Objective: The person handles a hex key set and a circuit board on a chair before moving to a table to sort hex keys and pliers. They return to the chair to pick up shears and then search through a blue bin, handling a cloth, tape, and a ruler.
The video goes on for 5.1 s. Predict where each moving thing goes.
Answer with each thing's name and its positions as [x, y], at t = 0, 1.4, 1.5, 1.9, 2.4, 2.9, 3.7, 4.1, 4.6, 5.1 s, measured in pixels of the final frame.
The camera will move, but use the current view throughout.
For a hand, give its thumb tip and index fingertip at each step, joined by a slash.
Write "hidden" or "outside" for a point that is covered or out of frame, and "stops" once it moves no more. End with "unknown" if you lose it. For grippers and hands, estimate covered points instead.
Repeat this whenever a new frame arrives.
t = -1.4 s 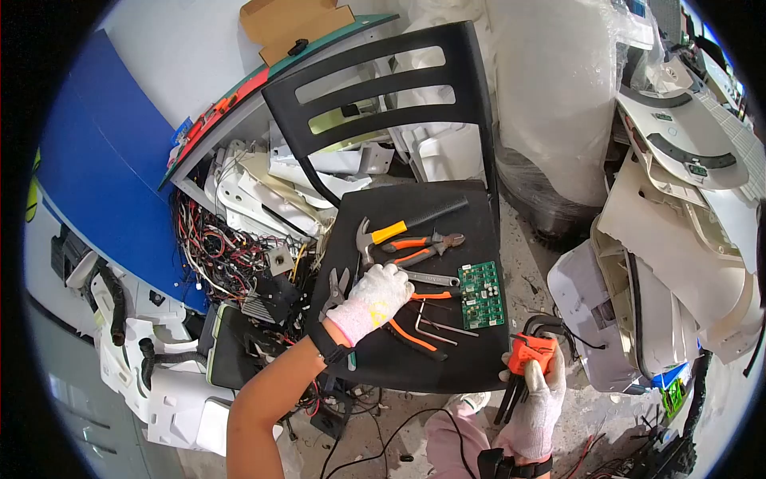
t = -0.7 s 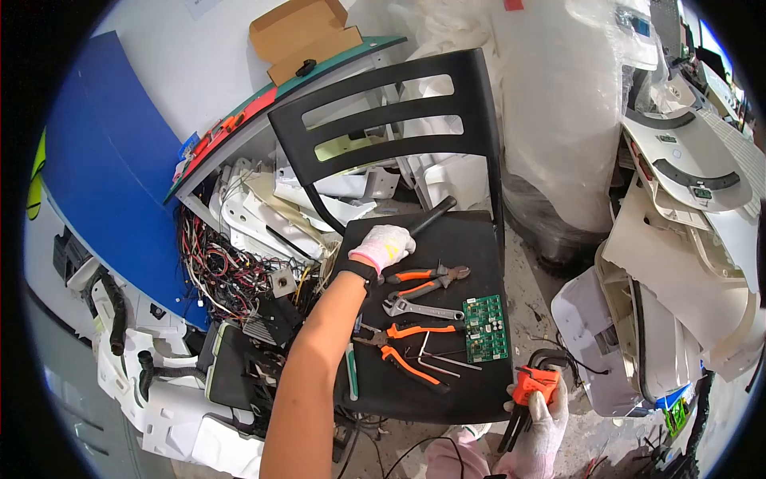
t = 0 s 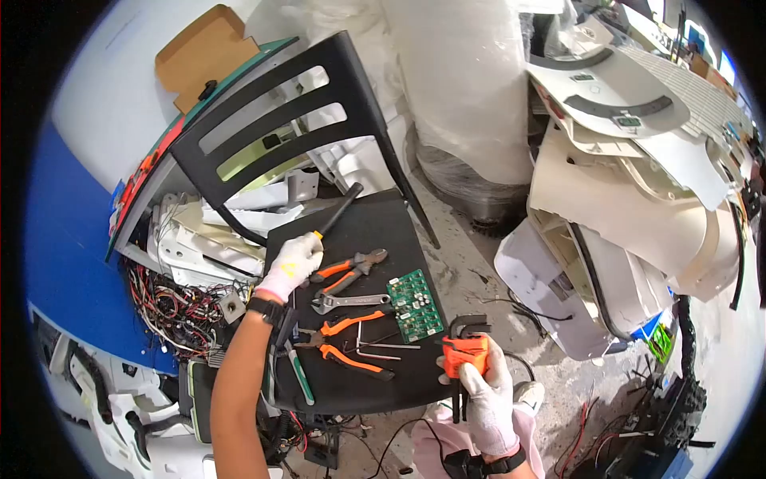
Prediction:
black hex key set in orange holder: [464, 357] [473, 368] [469, 368] [467, 367] [460, 364] [468, 364] [458, 367] [462, 371] [470, 379] [461, 376]
left hand: [320, 256]/[321, 244] [461, 359]/[449, 350] [451, 348]/[437, 334] [456, 348]/[468, 333] [453, 340]/[457, 316] [453, 354]/[460, 340] [436, 347]/[449, 334] [453, 374]/[442, 352] [449, 384]/[438, 368] [436, 377]/[423, 364]
right hand: [461, 367]/[473, 335] [455, 383]/[477, 340] [456, 383]/[476, 340] [454, 383]/[472, 341] [454, 379]/[470, 341] [457, 374]/[473, 338] [465, 381]/[461, 341] [459, 387]/[461, 346] [457, 399]/[470, 352] [449, 401]/[460, 358]

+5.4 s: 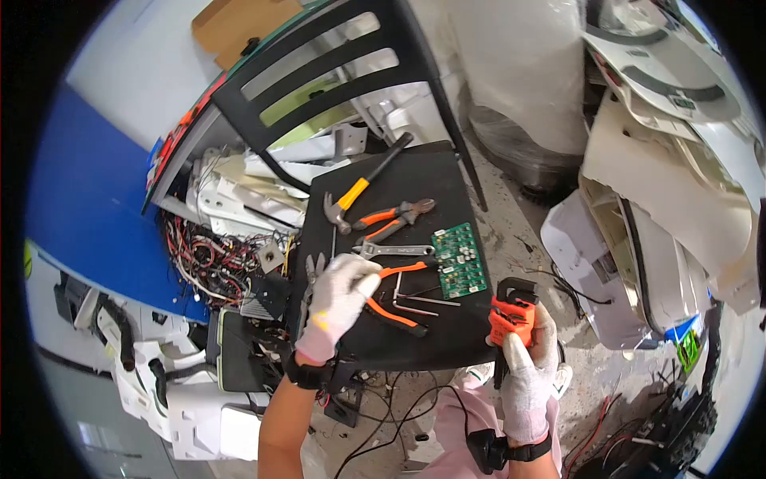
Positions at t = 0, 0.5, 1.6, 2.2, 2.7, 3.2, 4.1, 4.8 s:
black hex key set in orange holder: [512, 323] [509, 322] [491, 337] [490, 335] [495, 333] [492, 334] [486, 331] [492, 327]
thin dark hex key: hidden hidden [466, 301] [479, 314] hidden hidden hidden hidden
left hand: [373, 279]/[376, 271] [385, 301]/[381, 299] [434, 263]/[440, 244] [465, 292]/[469, 270] [463, 342]/[489, 321] [476, 332]/[487, 314] [459, 317]/[450, 298] [462, 316]/[462, 299]
right hand: [512, 333]/[531, 298] [512, 329]/[528, 299] [497, 349]/[503, 308] [494, 347]/[501, 305] [501, 341]/[504, 304] [486, 346]/[496, 303] [470, 350]/[495, 304] [490, 340]/[504, 300]

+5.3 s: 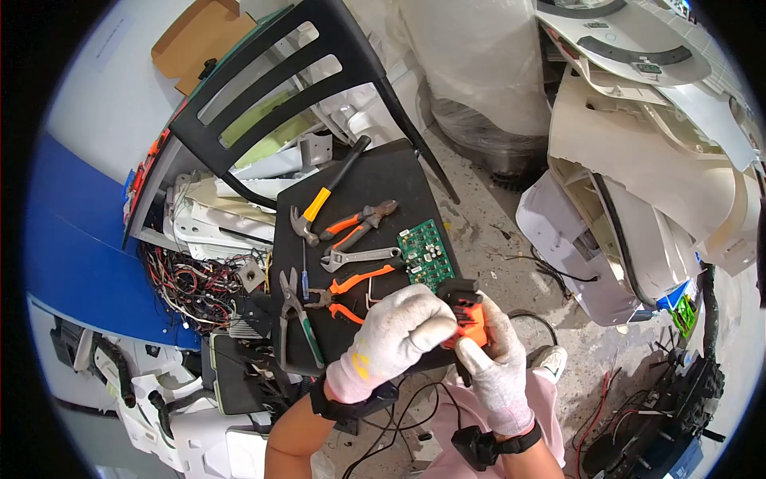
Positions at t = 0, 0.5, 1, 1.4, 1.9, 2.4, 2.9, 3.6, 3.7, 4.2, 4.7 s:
black hex key set in orange holder: [466, 325] [451, 329] [416, 287] [405, 291] [405, 283] [444, 241] [389, 187] [380, 181] stops
left hand: [454, 327]/[438, 323] [459, 301]/[461, 293] [404, 250]/[413, 242] [392, 258]/[402, 248] [361, 270]/[361, 254] [361, 320]/[332, 292] [366, 338]/[356, 338] [372, 339]/[355, 321] [353, 333]/[346, 322] [327, 326]/[322, 312] [340, 324]/[339, 313]
right hand: [458, 341]/[473, 295] [462, 329]/[458, 299] [461, 336]/[429, 331] [427, 375]/[414, 349] [425, 368]/[418, 345] [461, 314]/[452, 306] [439, 215]/[445, 237] [425, 199]/[428, 165] [412, 222]/[413, 194] [401, 333]/[410, 329] [419, 319]/[425, 312]

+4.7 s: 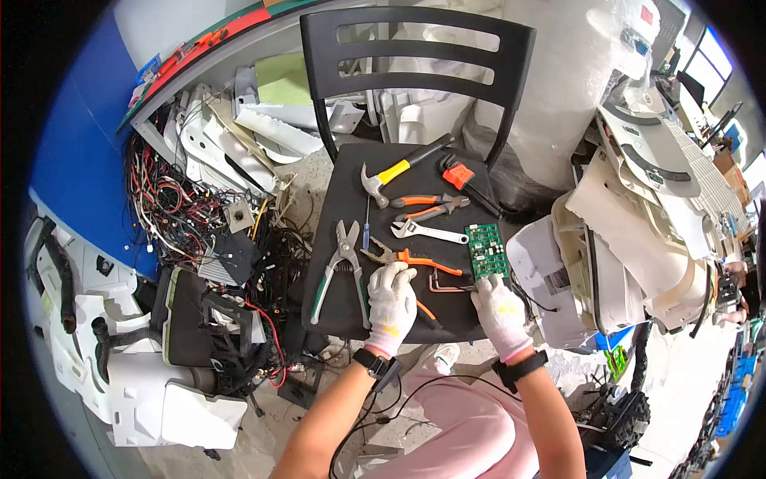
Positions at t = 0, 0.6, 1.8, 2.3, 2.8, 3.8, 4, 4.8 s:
left hand: [408, 284]/[413, 273] [427, 299]/[432, 289] [321, 357]/[310, 341] unknown
right hand: [476, 294]/[482, 289] [471, 296]/[475, 286] [557, 329]/[565, 299] unknown

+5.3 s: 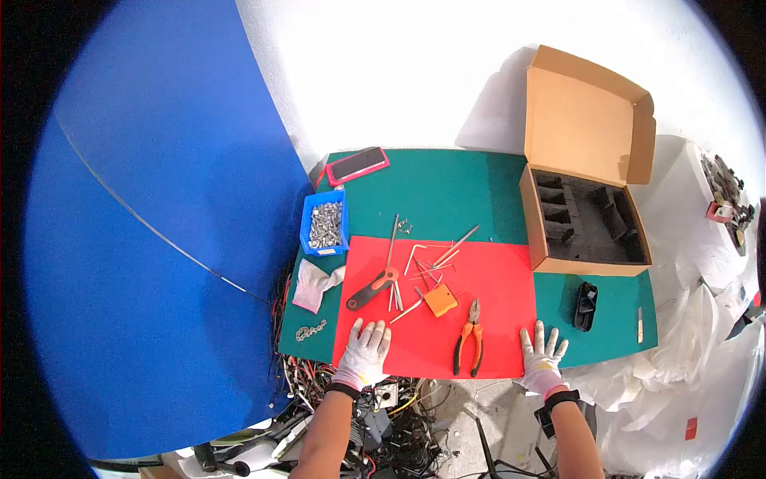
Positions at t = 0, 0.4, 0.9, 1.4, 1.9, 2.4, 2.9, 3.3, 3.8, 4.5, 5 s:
red and grey folding hex key set: [373, 289] [373, 289] [378, 286] [345, 275] [343, 297] stops
long silver hex key: [407, 311] [407, 311] [407, 311] [407, 311] [412, 307] [416, 279] [421, 251] [423, 291] [411, 255] [407, 285] [403, 291]
silver hex key: [410, 257] [410, 257] [410, 257] [410, 257] [410, 257] [410, 257] [410, 257] [410, 257] [406, 266] [400, 280] [394, 286]
left hand: [384, 356]/[386, 331] [385, 354]/[386, 330] [380, 312]/[365, 282] [352, 288]/[343, 275] [404, 303]/[391, 301] [432, 313]/[423, 302] [423, 265]/[417, 254] [422, 300]/[413, 296] [410, 256]/[400, 256] [399, 309]/[393, 304] [410, 323]/[404, 324]

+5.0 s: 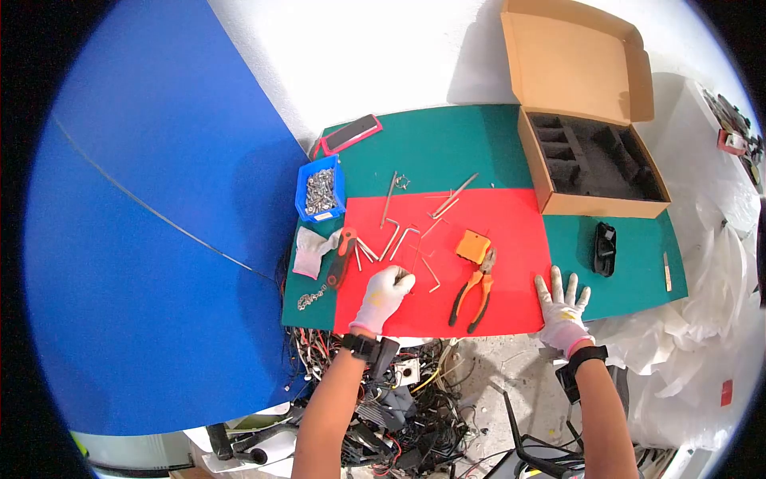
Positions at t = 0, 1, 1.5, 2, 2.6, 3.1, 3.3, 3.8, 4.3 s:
left hand: [411, 276]/[405, 279] [390, 477]/[392, 474] outside outside outside outside outside outside outside
right hand: [530, 338]/[540, 277] [512, 369]/[551, 327] outside outside outside outside outside outside outside

